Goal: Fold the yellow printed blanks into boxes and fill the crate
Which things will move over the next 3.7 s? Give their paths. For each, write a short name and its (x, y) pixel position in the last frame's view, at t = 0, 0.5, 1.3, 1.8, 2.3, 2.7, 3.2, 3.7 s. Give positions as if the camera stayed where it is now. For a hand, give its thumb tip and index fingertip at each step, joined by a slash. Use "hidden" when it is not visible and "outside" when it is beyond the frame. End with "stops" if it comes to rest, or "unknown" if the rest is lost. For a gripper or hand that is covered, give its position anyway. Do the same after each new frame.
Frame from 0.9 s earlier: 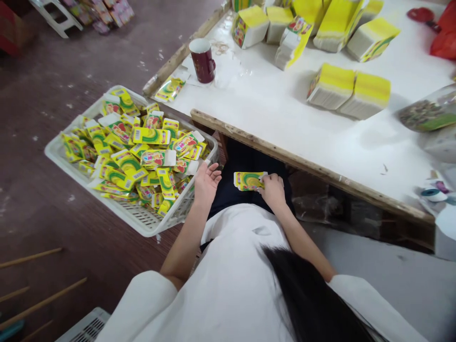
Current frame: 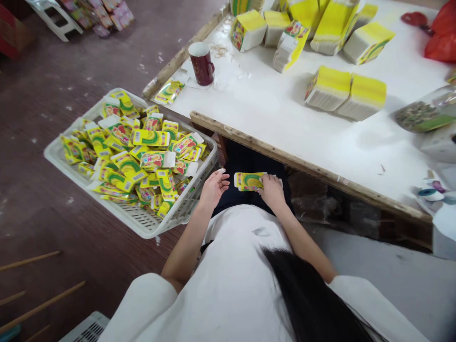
yellow printed box: (253, 181) (253, 180) (225, 179) (247, 169) (251, 187) (247, 185) stops
left hand: (223, 170)/(224, 170) (223, 171)/(224, 171) (200, 168)/(224, 168) (228, 176)/(218, 159) (254, 200)/(250, 175) (252, 196)/(247, 177) (242, 193)/(241, 172) (246, 196)/(246, 175)
right hand: (260, 189)/(261, 181) (261, 192)/(264, 182) (231, 199)/(240, 190) (265, 177)/(258, 175) (253, 178)/(253, 165) (247, 185)/(241, 169) (250, 185)/(244, 171) (246, 192)/(249, 167)

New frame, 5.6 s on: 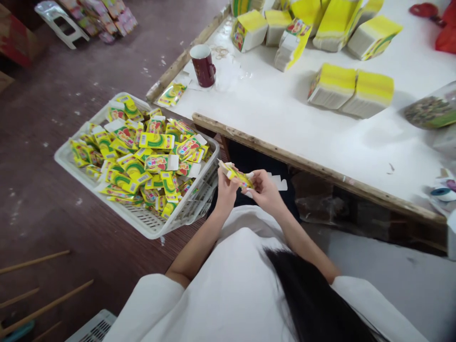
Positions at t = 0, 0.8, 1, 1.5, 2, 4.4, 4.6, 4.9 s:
yellow printed box: (237, 177) (250, 181) (256, 190) (249, 182) (245, 181) (88, 177) stops
right hand: (240, 191)/(248, 180) (256, 180)/(267, 161) (252, 180)/(250, 171) (251, 189)/(244, 169) (257, 188)/(247, 183) (265, 189)/(265, 182) stops

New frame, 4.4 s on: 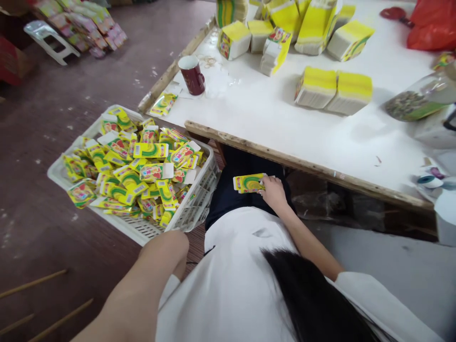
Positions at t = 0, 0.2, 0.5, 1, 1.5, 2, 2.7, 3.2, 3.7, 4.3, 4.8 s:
yellow printed box: (251, 182) (250, 181) (251, 181) (244, 168) (217, 182) (221, 184) (228, 181) (237, 189) (249, 191) (243, 182) (244, 187)
right hand: (261, 189)/(261, 183) (261, 190)/(261, 183) (262, 189)/(261, 183) (256, 178)/(261, 178) (236, 193)/(240, 190) (233, 196)/(242, 192) (232, 194)/(240, 186) (251, 186)/(244, 190) (243, 182)/(239, 175) (248, 186)/(242, 167) (247, 197)/(244, 190)

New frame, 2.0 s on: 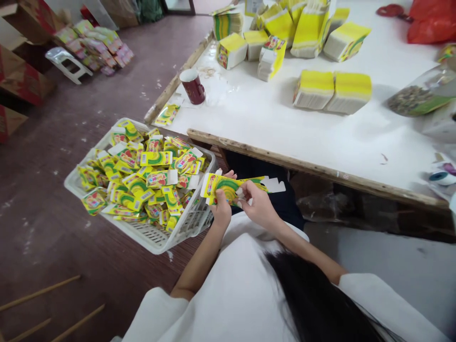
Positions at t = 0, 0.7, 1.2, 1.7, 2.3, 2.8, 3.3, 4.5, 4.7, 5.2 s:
yellow printed box: (223, 188) (230, 185) (239, 193) (251, 194) (244, 186) (246, 190) (172, 158) stops
yellow printed box: (256, 182) (256, 182) (256, 182) hidden hidden hidden (255, 185) (251, 181) (235, 187) (236, 182)
left hand: (219, 187)/(229, 173) (216, 187)/(224, 180) (247, 204)/(235, 174) (261, 206)/(248, 179) (241, 196)/(237, 180) (246, 201)/(241, 187) (186, 176)/(202, 174) (235, 188)/(233, 188) (231, 184)/(232, 182) (227, 184)/(228, 182)
right hand: (236, 200)/(244, 196) (234, 198)/(243, 190) (253, 190)/(247, 194) (244, 185)/(241, 179) (250, 190)/(244, 171) (249, 200)/(247, 194) (268, 193)/(269, 186) (262, 191)/(264, 185) (247, 200)/(251, 192) (245, 192)/(247, 188)

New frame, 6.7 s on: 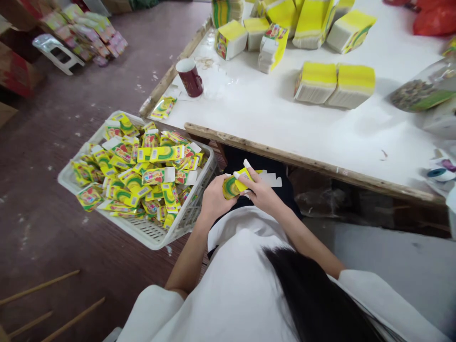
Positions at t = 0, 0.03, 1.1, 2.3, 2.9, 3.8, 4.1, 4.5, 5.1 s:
yellow printed box: (236, 184) (235, 185) (127, 179) stops
yellow printed box: hidden hidden (251, 179) (238, 184) (247, 192) (237, 191) (245, 192) (171, 189) (154, 204)
left hand: (237, 195)/(232, 178) (236, 195)/(231, 178) (219, 176)/(217, 175) (227, 185)/(212, 165) (251, 200)/(244, 180) (244, 202)/(232, 173) (249, 203)/(239, 175) (186, 192)/(165, 180) (162, 200)/(146, 197)
right hand: (246, 188)/(236, 176) (247, 188)/(236, 178) (261, 187)/(261, 180) (253, 182)/(244, 183) (239, 187)/(235, 177) (243, 196)/(232, 194) (249, 201)/(241, 197) (249, 189)/(246, 173) (254, 189)/(249, 179)

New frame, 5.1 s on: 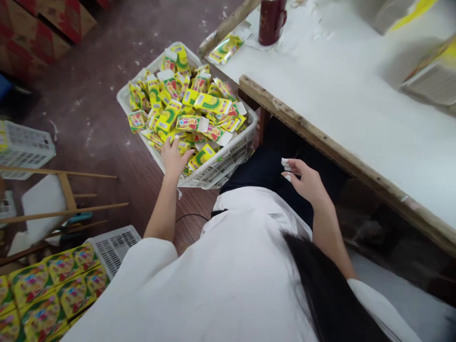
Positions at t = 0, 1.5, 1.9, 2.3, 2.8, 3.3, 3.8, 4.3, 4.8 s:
yellow printed box: (182, 147) (182, 158) stops
white plastic crate: (187, 117) (209, 111) (200, 115) (196, 111) (198, 105) (205, 90) (202, 83) (183, 87) (172, 96)
left hand: (190, 146)/(178, 137) (213, 155)/(206, 159) (215, 153)/(207, 156) (216, 153)/(208, 157) (216, 154)/(208, 158) (217, 154)/(209, 161) (215, 155)/(207, 162) (211, 158)/(206, 162) (204, 164)/(203, 168)
right hand: (283, 173)/(282, 161) (364, 147)/(362, 139) (362, 148)/(356, 144) (361, 151)/(355, 146) (358, 152)/(354, 146) (356, 153)/(352, 147) (357, 153)/(352, 146) (256, 140)/(258, 126) (242, 138)/(247, 117)

